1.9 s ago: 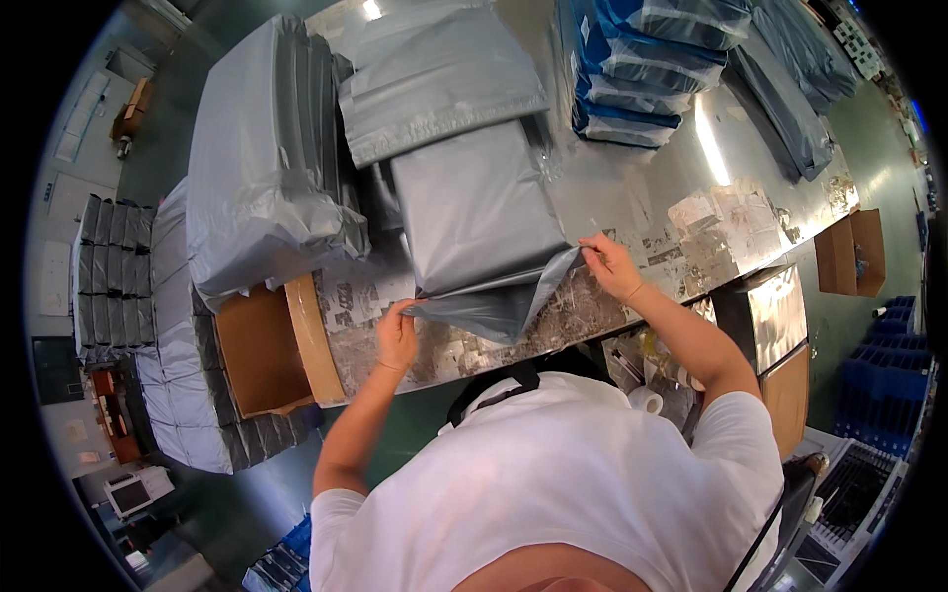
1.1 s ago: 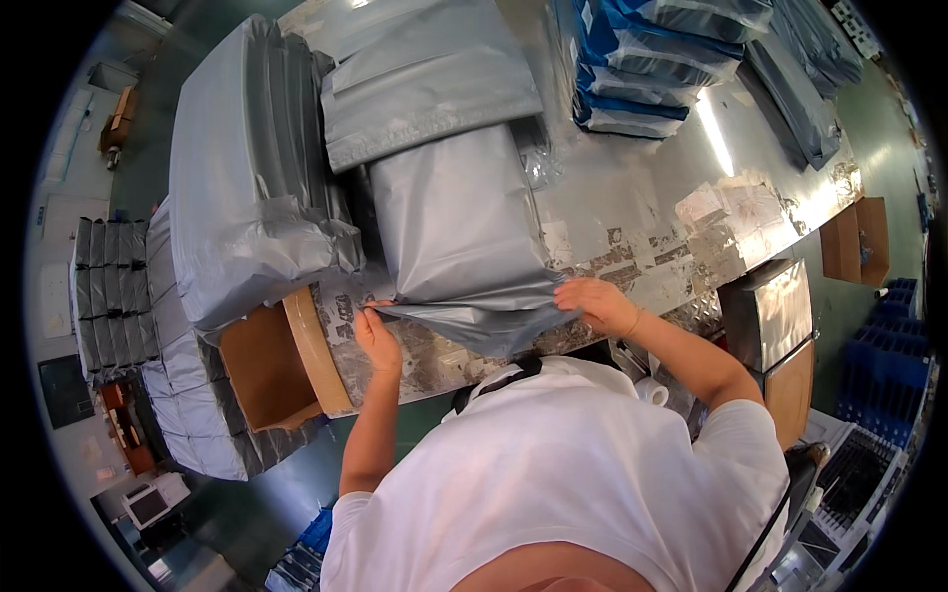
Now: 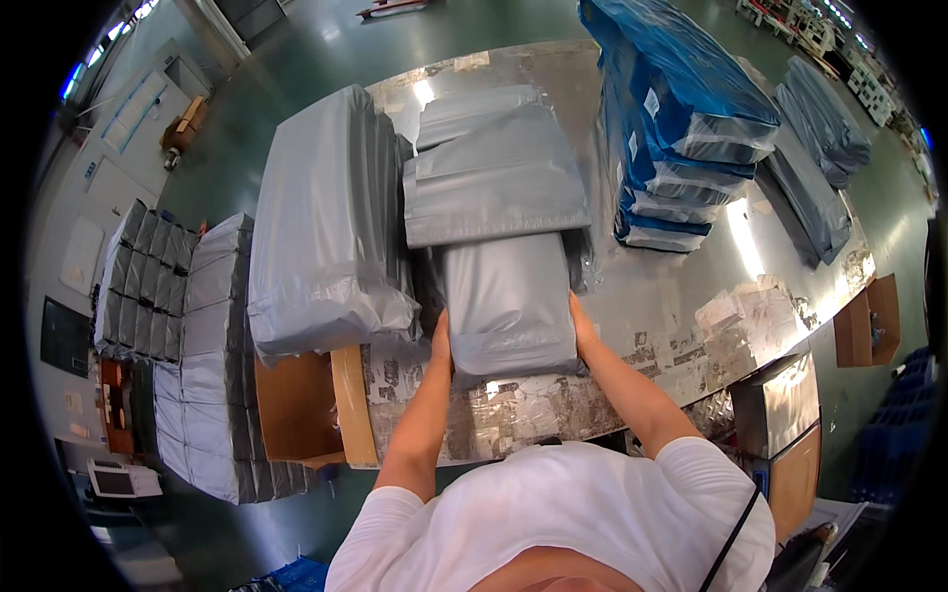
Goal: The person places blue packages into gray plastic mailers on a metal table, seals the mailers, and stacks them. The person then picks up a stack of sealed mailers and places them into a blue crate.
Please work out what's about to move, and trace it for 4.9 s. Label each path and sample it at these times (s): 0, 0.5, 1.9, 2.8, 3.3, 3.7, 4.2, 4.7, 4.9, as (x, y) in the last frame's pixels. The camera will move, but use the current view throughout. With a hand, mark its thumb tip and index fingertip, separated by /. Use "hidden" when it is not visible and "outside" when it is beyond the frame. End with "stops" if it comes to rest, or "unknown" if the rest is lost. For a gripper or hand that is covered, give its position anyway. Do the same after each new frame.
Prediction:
filled gray plastic mailer: (507, 293) (505, 286) (503, 256) (262, 225) (287, 240) stops
gray plastic mailer: (495, 181) (514, 179) (652, 337) (652, 337) (653, 358) (645, 365) (629, 372) (647, 273) (602, 202)
gray plastic mailer: hidden hidden hidden (490, 214) (490, 214) (492, 219) (501, 224) (494, 229) (493, 237)
left hand: (443, 312)/(453, 304) (463, 320)/(447, 313) (468, 302)/(471, 292) (196, 276)/(199, 263) (535, 272)/(533, 246) (503, 301)/(504, 283) (510, 317)/(513, 296) (507, 297)/(509, 281) (489, 243)/(491, 235)
right hand: (565, 296)/(565, 285) (586, 239)/(562, 220) (566, 270)/(546, 278) (353, 257)/(355, 227) (649, 363)/(651, 336) (638, 340)/(639, 317) (637, 317)/(633, 293) (699, 251)/(700, 246) (720, 221)/(703, 205)

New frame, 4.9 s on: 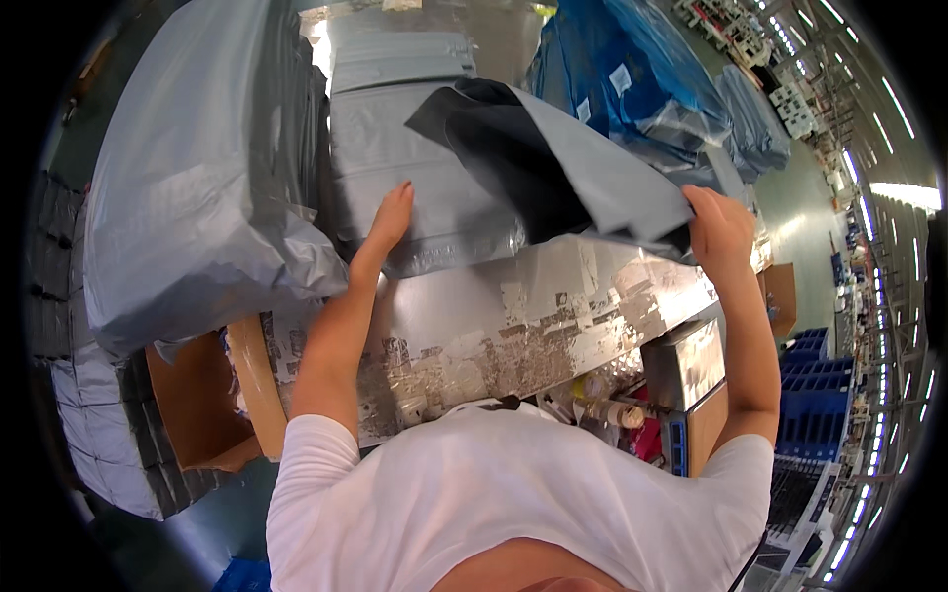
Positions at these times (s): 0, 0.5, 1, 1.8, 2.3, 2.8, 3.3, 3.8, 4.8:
gray plastic mailer: (555, 163) (581, 115) (624, 248) (463, 162) (431, 185) (437, 170) stops
blue Manhua package: (644, 67) (644, 67) (644, 67) (644, 67) (644, 67) (644, 67) (670, 58) (527, 145) (445, 296)
left hand: (412, 192)/(411, 184) (429, 177)/(375, 71) (434, 146)/(453, 123) (396, 260)/(390, 247) (362, 216)/(359, 192) (416, 247)/(414, 219) (401, 248)/(401, 229) (376, 213)/(406, 204) (409, 359)/(399, 339)
right hand: (696, 207)/(687, 190) (790, 185)/(798, 164) (820, 434)/(849, 419) outside (462, 224)/(460, 195) (566, 202)/(570, 189) (686, 127)/(684, 141) (561, 322)/(571, 331) (512, 351)/(510, 332)

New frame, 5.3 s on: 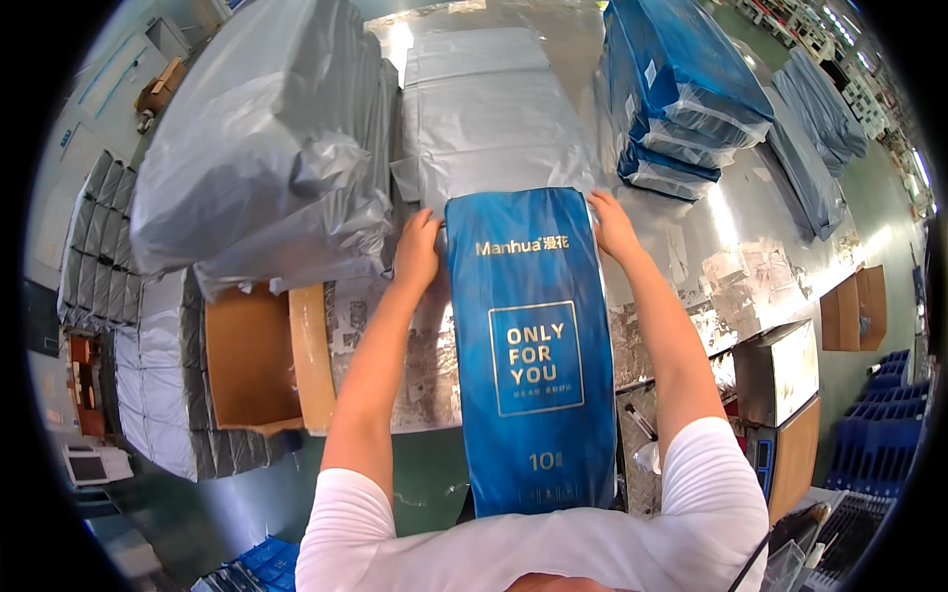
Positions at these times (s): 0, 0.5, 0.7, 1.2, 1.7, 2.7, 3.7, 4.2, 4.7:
gray plastic mailer: (496, 141) (493, 139) (496, 135) (495, 133) (501, 157) (522, 215) (500, 176) (514, 195) (514, 186)
left hand: (434, 238)/(439, 226) (442, 203)/(444, 206) (443, 194)/(441, 192) (445, 194)/(442, 192) (446, 227)/(445, 223) (455, 368)/(450, 369) (462, 347)/(459, 356) (455, 354)/(457, 358) (455, 352)/(463, 359)
right hand: (596, 217)/(594, 202) (582, 198)/(584, 188) (581, 187)/(583, 185) (589, 190)/(585, 176) (595, 206)/(592, 204) (568, 430)/(575, 431) (554, 330)/(548, 300) (568, 419)/(568, 413) (458, 345)/(459, 337)

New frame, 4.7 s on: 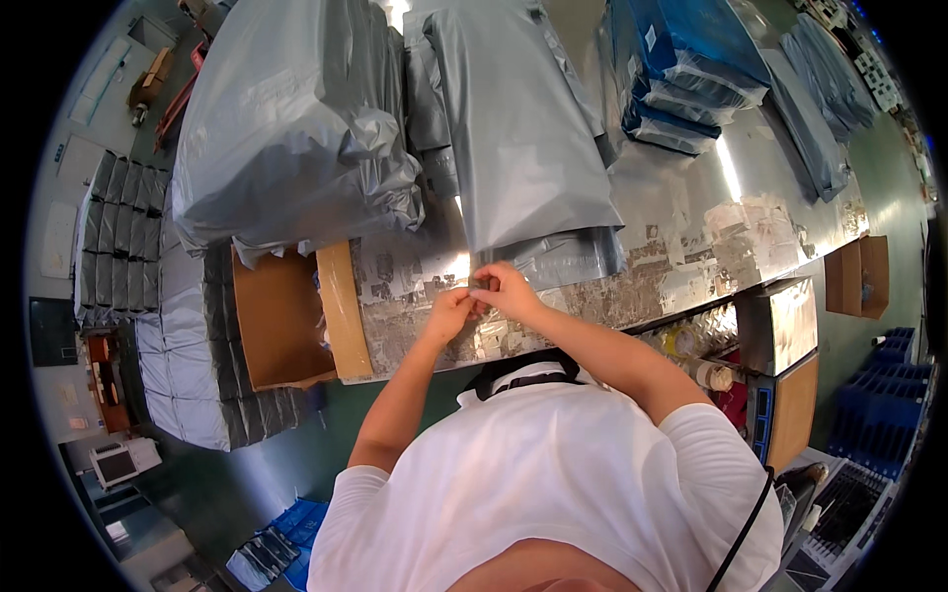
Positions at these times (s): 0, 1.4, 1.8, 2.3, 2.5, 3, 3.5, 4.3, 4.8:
left hand: (476, 296)/(484, 302) (461, 259)/(485, 254) (451, 267)/(455, 268) (435, 259)/(440, 263) (435, 258)/(439, 261) (432, 263)/(438, 269) (432, 239)/(437, 252) (455, 201)/(452, 199) (540, 212)/(489, 161)
right hand: (479, 289)/(480, 281) (623, 237)/(606, 227) (646, 221)/(642, 221) (648, 225)/(642, 216) (662, 230)/(645, 226) (649, 262)/(648, 261) (634, 201)/(633, 204) (601, 170)/(587, 172) (634, 196)/(588, 195)

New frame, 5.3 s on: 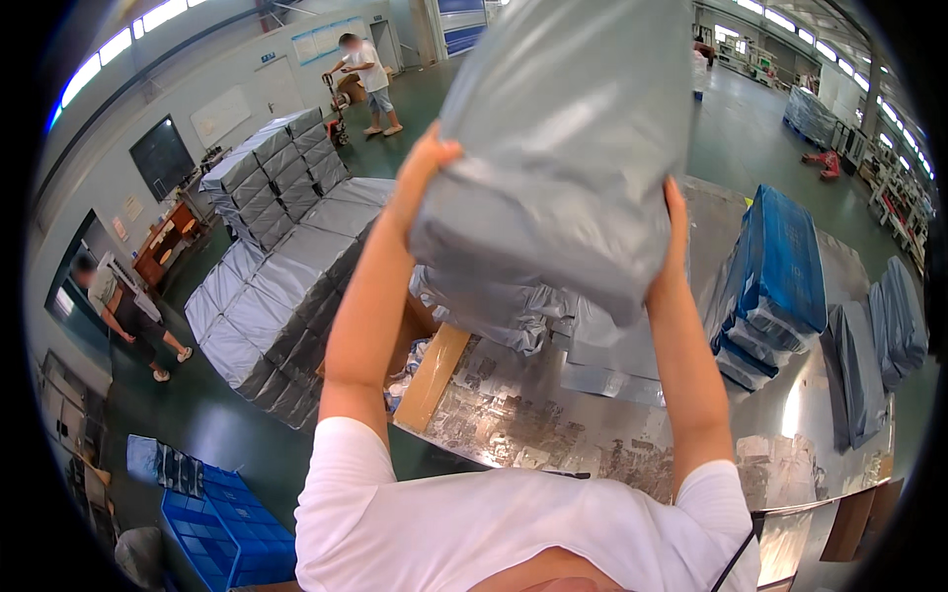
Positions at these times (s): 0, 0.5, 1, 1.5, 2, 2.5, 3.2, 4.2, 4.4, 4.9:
gray plastic mailer: (563, 155) (497, 146) stops
gray plastic mailer: (615, 348) (615, 348) (615, 348) (615, 348) (615, 348) (615, 348) (615, 348) (648, 295) (647, 292) (648, 309)
blue Manhua package: (782, 263) (782, 263) (782, 263) (787, 275) (737, 311) (621, 374) (613, 439) (570, 481) stops
left hand: (454, 147)/(467, 141) (358, 201)/(356, 188) (701, 344)/(706, 338) (742, 310)/(740, 311) (665, 368)/(663, 367) (542, 469)/(534, 472) (527, 455)/(535, 471) (571, 327)/(576, 323) (584, 321)/(586, 317) (572, 361)/(569, 361)
right hand: (668, 183)/(622, 172) (569, 362)/(581, 334) (804, 366)/(812, 363) (795, 354)/(791, 359) (791, 357)/(782, 355) (659, 423)/(659, 413) (667, 468)/(653, 479) (682, 358)/(683, 359) (683, 347)/(685, 350) (672, 390)/(673, 391)

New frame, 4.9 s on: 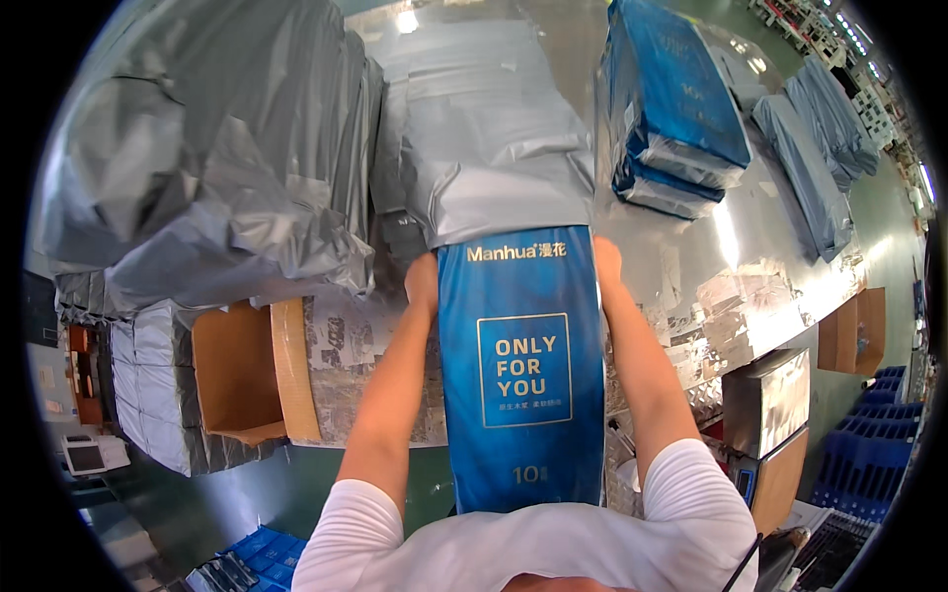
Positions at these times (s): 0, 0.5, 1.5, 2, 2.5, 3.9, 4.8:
gray plastic mailer: (501, 163) (518, 263) (504, 206) (506, 225) (508, 231) (491, 173) (532, 230)
left hand: (436, 264)/(434, 264) (453, 406)/(442, 407) (455, 377)/(446, 389) (453, 392)/(458, 400) (413, 391)/(416, 385) (426, 276)/(434, 280) (503, 322)/(459, 266)
right hand: (584, 247)/(586, 246) (595, 422)/(602, 417) (550, 342)/(550, 332) (452, 380)/(451, 372) (647, 449)/(649, 445) (572, 259)/(572, 277) (605, 297)/(562, 303)

